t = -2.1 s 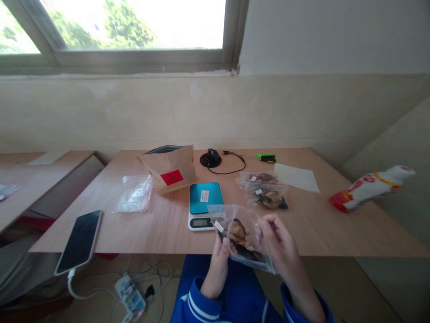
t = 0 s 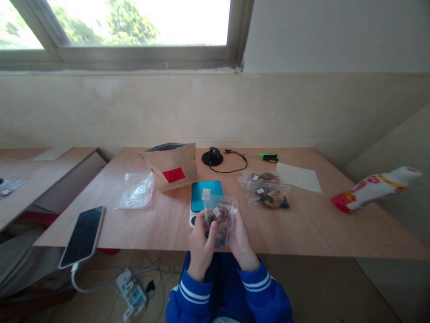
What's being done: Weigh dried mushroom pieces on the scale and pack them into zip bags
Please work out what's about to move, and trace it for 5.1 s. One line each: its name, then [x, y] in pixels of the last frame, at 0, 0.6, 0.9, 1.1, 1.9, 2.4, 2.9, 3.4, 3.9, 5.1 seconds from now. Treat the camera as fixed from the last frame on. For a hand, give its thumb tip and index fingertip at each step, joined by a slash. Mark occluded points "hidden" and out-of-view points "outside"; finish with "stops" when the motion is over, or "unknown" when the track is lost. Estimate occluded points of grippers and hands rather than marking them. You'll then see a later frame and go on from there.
clear zip bag with white label: [219, 221] [205, 226] [205, 225] [205, 224] [196, 222] [196, 222] [170, 206] [167, 210] [167, 210] [164, 208]
handful of tan dried mushroom slices: [221, 224] [212, 231] [211, 232] [209, 232] [210, 235] [224, 220] [237, 207] [217, 166] [172, 138] hidden
handful of dark dried mushroom pieces: hidden hidden hidden hidden [190, 228] [198, 235] [171, 218] hidden hidden [166, 220]
left hand: [212, 222]/[211, 212] [193, 221]/[201, 214] [190, 221]/[201, 212] [191, 222]/[201, 212] [179, 218]/[193, 219] [178, 217]/[190, 216] [160, 202]/[156, 202] [173, 168]/[164, 147] [175, 176]/[174, 164] [160, 213]/[152, 212]
right hand: [232, 204]/[219, 206] [213, 227]/[226, 227] [216, 223]/[210, 213] [212, 223]/[207, 205] [201, 233]/[202, 229] unknown

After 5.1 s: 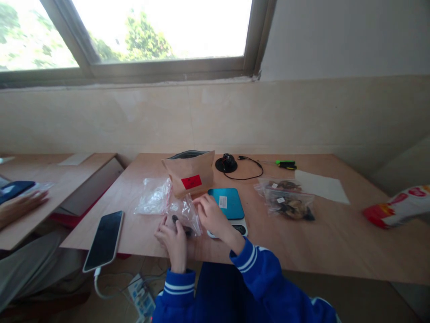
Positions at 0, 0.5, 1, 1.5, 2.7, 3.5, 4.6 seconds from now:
clear zip bag with white label: [183, 215] [184, 219] [204, 226] [223, 223] [224, 229] [168, 207] [159, 196]
handful of dark dried mushroom pieces: [184, 228] [188, 233] [203, 235] [220, 228] [225, 237] [231, 228] [232, 208]
left hand: [177, 220]/[169, 218] [176, 224]/[177, 223] [180, 217]/[188, 206] [213, 223]/[206, 211] [211, 218]/[209, 218] [145, 212]/[148, 217] [152, 196]/[153, 191]
right hand: [200, 205]/[192, 206] [189, 223]/[186, 227] [215, 214]/[205, 211] [232, 212]/[225, 214] [216, 224]/[213, 218] [227, 218]/[226, 219] [228, 201]/[227, 202]

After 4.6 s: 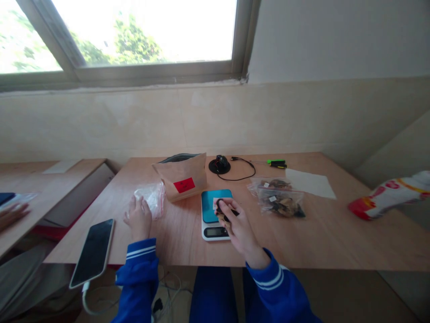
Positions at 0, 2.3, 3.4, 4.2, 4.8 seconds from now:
clear zip bag with white label: [282, 204] [281, 203] [245, 216] [239, 220] [255, 223]
handful of tan dried mushroom slices: [286, 206] [285, 207] hidden hidden [257, 233]
left hand: [144, 202]/[144, 197] [173, 172]/[175, 168] [263, 221]/[264, 234] [252, 228]/[252, 241] [243, 237]/[239, 253]
right hand: [220, 202]/[220, 204] [278, 192]/[278, 191] [263, 223]/[257, 221] [255, 228]/[245, 221] [280, 217]/[278, 218]

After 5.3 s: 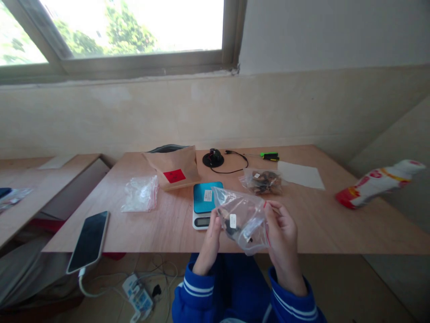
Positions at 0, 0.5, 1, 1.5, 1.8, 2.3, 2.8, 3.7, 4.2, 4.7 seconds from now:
clear zip bag with white label: [242, 220] [227, 215] [220, 216] [215, 217] [207, 214] [171, 212] [161, 216] [161, 216] [161, 216] [164, 219]
handful of tan dried mushroom slices: [240, 233] [224, 226] [220, 223] [225, 222] [221, 222] [224, 206] [194, 149] [171, 148] hidden hidden
left hand: [218, 216]/[226, 208] [206, 212]/[220, 211] [200, 212]/[211, 205] [202, 210]/[205, 213] [195, 209]/[199, 212] [159, 213]/[165, 217] [164, 173]/[157, 157] [170, 165]/[168, 157] [166, 213]/[161, 212] [158, 227]/[157, 231]
right hand: [265, 204]/[263, 205] [242, 215]/[241, 209] [229, 211]/[217, 203] [218, 214]/[220, 211] [212, 217]/[214, 213] [229, 192]/[226, 197] [194, 135]/[196, 136] [165, 153]/[158, 152] [188, 170]/[183, 174] [181, 218]/[170, 222]

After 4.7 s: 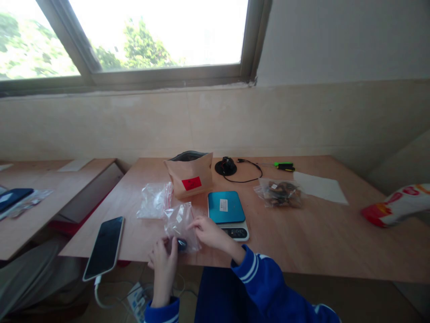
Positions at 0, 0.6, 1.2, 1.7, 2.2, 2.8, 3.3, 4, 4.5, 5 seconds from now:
clear zip bag with white label: [181, 228] [194, 234] [152, 207] [157, 199] [157, 202] hidden hidden hidden hidden hidden
clear zip bag with red seal: [280, 191] [280, 191] [280, 191] [280, 191] [280, 191] [279, 193] [283, 207] [238, 225] [239, 236] [238, 234]
dark dried mushroom piece: [181, 243] [187, 242] [207, 213] [211, 163] hidden hidden hidden hidden hidden hidden
left hand: [173, 237]/[171, 240] [166, 224]/[176, 221] [130, 210]/[132, 206] [158, 195]/[157, 186] [164, 204]/[160, 197] [167, 210]/[164, 205] [244, 231]/[237, 216] [247, 231]/[243, 234] [246, 233]/[244, 243] [244, 237]/[248, 239]
right hand: [197, 228]/[186, 232] [182, 245]/[181, 239] [206, 216]/[203, 217] [212, 165]/[213, 165] [207, 159]/[203, 153] [282, 194]/[277, 192] [286, 200]/[281, 199] [251, 235]/[236, 219] [250, 237]/[231, 219] [249, 238]/[234, 217]

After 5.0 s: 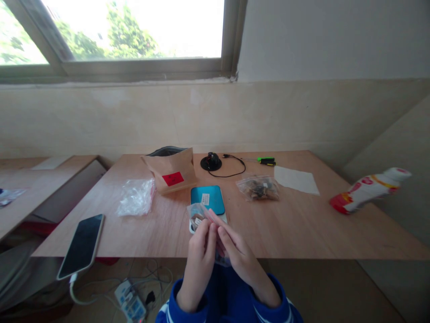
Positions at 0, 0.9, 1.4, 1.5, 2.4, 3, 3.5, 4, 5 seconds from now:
clear zip bag with red seal: [205, 224] [220, 223] [212, 225] [212, 223] [195, 224] [194, 226] [190, 223] [183, 225] [162, 217]
handful of brown dried mushroom slices: hidden [215, 231] [208, 230] [207, 227] [198, 226] [202, 228] [207, 222] [201, 222] [201, 201]
left hand: [216, 228]/[220, 230] [213, 229]/[212, 216] [191, 227]/[207, 213] [190, 227]/[204, 210] [175, 212]/[186, 230] [175, 210]/[187, 215] [165, 211]/[178, 218] [163, 214]/[178, 227] [148, 214]/[159, 219]
right hand: [219, 228]/[209, 210] [241, 207]/[230, 203] [226, 218]/[221, 209] [222, 218]/[217, 207] [199, 242]/[196, 208] [195, 245]/[191, 216] [196, 231]/[197, 214] [186, 232]/[191, 217] [196, 201]/[197, 192]

